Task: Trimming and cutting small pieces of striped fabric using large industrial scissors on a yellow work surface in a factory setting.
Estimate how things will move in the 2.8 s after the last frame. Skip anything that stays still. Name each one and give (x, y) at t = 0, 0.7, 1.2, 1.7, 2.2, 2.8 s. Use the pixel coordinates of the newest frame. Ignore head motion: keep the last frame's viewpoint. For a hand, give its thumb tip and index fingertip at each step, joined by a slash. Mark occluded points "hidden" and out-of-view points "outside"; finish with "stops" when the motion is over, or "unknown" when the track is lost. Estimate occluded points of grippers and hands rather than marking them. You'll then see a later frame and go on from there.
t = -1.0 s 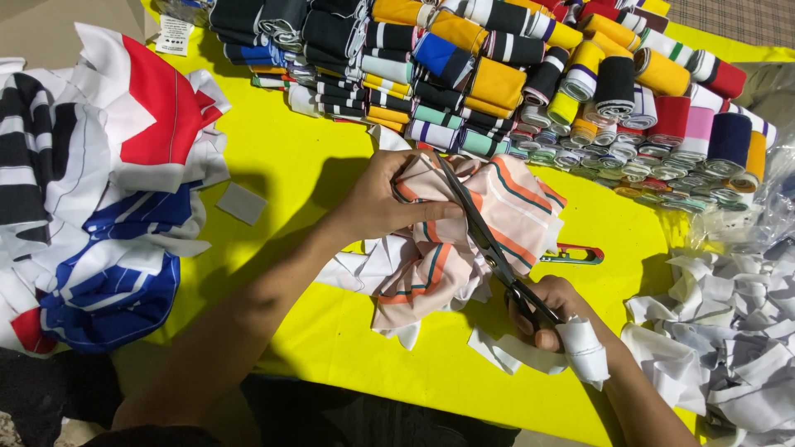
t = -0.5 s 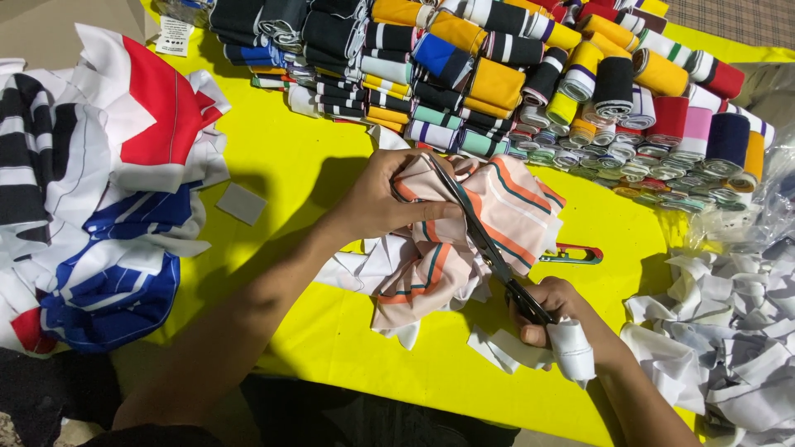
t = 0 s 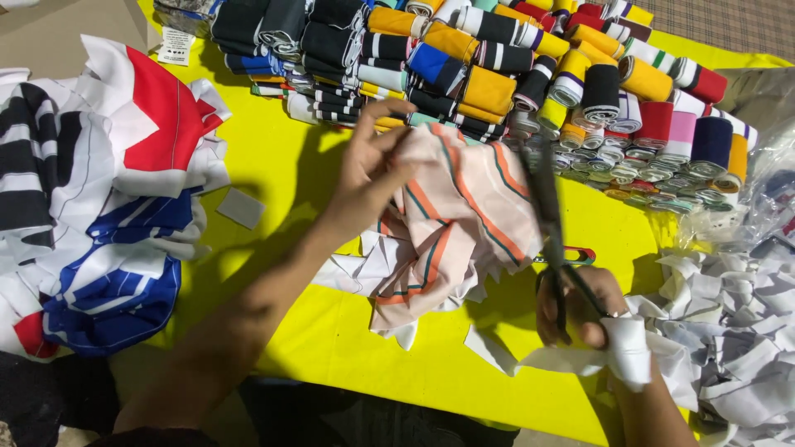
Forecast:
large black scissors with white cloth-wrapped handle: (553, 248) (617, 160) (576, 174) (551, 187) (556, 182) (582, 186)
pink fabric with orange and green stripes: (450, 221) (460, 231) (462, 239) (466, 233) (461, 235) (467, 232)
left hand: (423, 170)/(413, 113) (386, 248)/(400, 189) (472, 234)/(472, 196) (481, 204)/(497, 201) (463, 244)/(466, 191) (490, 220)/(477, 144)
right hand: (584, 337)/(551, 318) (544, 230)/(567, 234) (525, 239)/(546, 244) (513, 248)/(531, 247) (503, 251)/(523, 250) (515, 247)/(541, 252)

